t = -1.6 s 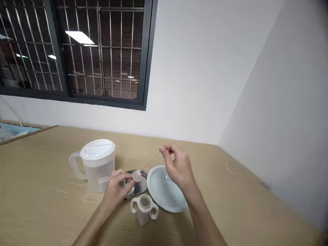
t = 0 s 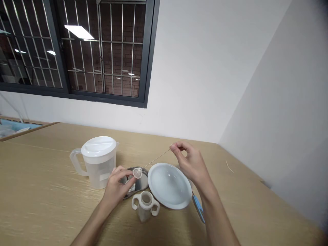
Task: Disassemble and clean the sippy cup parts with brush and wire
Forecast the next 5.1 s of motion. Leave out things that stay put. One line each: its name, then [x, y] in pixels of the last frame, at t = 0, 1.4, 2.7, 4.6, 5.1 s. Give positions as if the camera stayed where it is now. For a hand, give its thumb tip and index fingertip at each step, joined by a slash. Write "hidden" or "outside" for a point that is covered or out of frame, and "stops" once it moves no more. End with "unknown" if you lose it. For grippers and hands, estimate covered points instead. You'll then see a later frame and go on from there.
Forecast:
thin cleaning wire: [157, 158] [152, 161] [147, 163] [243, 149] [243, 146]
right hand: [173, 144]/[172, 149] [163, 148]/[162, 153] [150, 155]/[150, 160] [225, 140]/[220, 144] [222, 140]/[218, 142]

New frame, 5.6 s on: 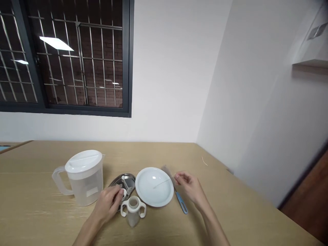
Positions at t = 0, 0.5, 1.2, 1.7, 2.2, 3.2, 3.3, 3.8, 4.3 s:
clear sippy cup with white handles: [134, 210] [134, 210] [134, 210] [133, 209] [129, 203] [121, 191] [122, 192] [124, 194] [126, 193]
bottle brush with blue handle: [175, 190] [175, 190] [179, 187] [178, 156] [169, 173] [157, 176] [159, 177] stops
thin cleaning wire: [164, 182] [159, 185] [156, 183] stops
left hand: [123, 191]/[120, 200] [129, 214]/[127, 199] [127, 205]/[124, 207] [129, 224]/[132, 203] unknown
right hand: [175, 173]/[175, 177] [173, 185]/[172, 186] [182, 191]/[183, 195] [183, 163]/[182, 163] [180, 164]/[177, 166] [171, 171]/[167, 174] [173, 172]/[169, 175] [173, 172]/[170, 176] [170, 169]/[170, 178]

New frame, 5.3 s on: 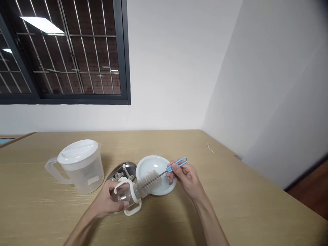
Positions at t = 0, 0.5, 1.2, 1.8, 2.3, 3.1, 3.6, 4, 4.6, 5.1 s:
clear sippy cup with white handles: [127, 194] [127, 193] [127, 197] [126, 198] [125, 197] [124, 197] [125, 200] [120, 189] [121, 193] [122, 200]
bottle brush with blue handle: [160, 174] [151, 179] [151, 189] [153, 189] [151, 189] [154, 187] [156, 188] [152, 184] [155, 185] [159, 191]
left hand: [128, 203]/[127, 203] [130, 204]/[130, 200] [132, 205]/[136, 187] [131, 204]/[135, 186] [130, 203]/[133, 185] [128, 201]/[132, 184] [127, 206]/[132, 187] [126, 190]/[126, 176] [126, 196]/[130, 181] [124, 207]/[130, 188]
right hand: [173, 165]/[169, 169] [161, 169]/[159, 174] [157, 180]/[160, 193] [160, 180]/[163, 191] [157, 181]/[161, 190] [161, 177]/[167, 187] [163, 179]/[168, 189] [160, 179]/[164, 187] [164, 178]/[171, 188] [166, 182]/[173, 190]

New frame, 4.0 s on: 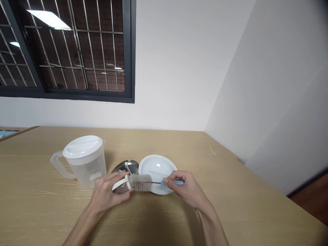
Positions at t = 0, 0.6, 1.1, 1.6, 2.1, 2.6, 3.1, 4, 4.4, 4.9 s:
clear sippy cup with white handles: [122, 185] [123, 190] [124, 196] [123, 192] [121, 184] [120, 185] [125, 188] [120, 181] [122, 181] [145, 163]
bottle brush with blue handle: [155, 182] [158, 184] [162, 190] [162, 186] [164, 181] [178, 170] [188, 156] [186, 170] [179, 181] [179, 181]
left hand: [128, 187]/[129, 173] [128, 193]/[132, 178] [126, 203]/[132, 185] [127, 196]/[131, 181] [125, 188]/[127, 176] [127, 188]/[127, 176] [131, 193]/[132, 179] [122, 176]/[122, 165] [127, 177]/[125, 168] [149, 171]/[151, 160]
right hand: [163, 178]/[167, 186] [167, 177]/[174, 187] [170, 181]/[176, 190] [171, 180]/[176, 189] [178, 177]/[185, 186] [191, 166]/[201, 180] [200, 158]/[202, 167] [190, 174]/[188, 173] [188, 178]/[191, 187] [193, 176]/[193, 184]

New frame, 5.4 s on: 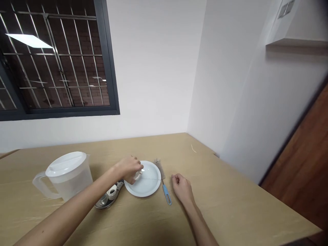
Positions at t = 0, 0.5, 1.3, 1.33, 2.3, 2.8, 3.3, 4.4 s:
clear sippy cup with white handles: [137, 174] [122, 170] [120, 210] [120, 210] [116, 211] stops
left hand: [133, 178]/[138, 170] [129, 173]/[127, 164] [126, 216]/[121, 200] [126, 215]/[121, 200] [117, 217]/[111, 196] [116, 217]/[111, 198] [117, 218]/[112, 198] [118, 217]/[115, 199]
right hand: [173, 175]/[174, 183] [173, 175]/[174, 183] [171, 176]/[174, 184] [171, 176]/[174, 184] [116, 185]/[119, 180] [119, 184]/[121, 177] [121, 182]/[121, 178] [111, 178]/[116, 169]

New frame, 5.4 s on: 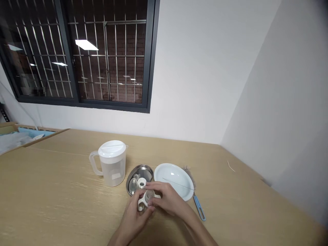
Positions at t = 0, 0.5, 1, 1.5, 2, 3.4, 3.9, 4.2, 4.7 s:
white screw collar ring: [142, 182] [142, 182] [142, 182] [142, 182] [142, 182] [138, 165] [135, 168] [136, 168] [140, 171]
clear silicone spout: [137, 177] [137, 177] [137, 177] [137, 177] [137, 177] hidden hidden hidden [157, 164]
left hand: [151, 206]/[149, 193] [151, 206]/[149, 192] [151, 206]/[149, 192] [146, 202]/[145, 188] [147, 201]/[146, 193] [141, 167]/[138, 159] [139, 171]/[135, 161] [139, 171]/[136, 161] [145, 175]/[138, 166]
right hand: [150, 200]/[143, 190] [150, 198]/[143, 190] [148, 200]/[144, 193] [149, 201]/[146, 190] [149, 181]/[145, 173] [144, 163]/[143, 157] unknown

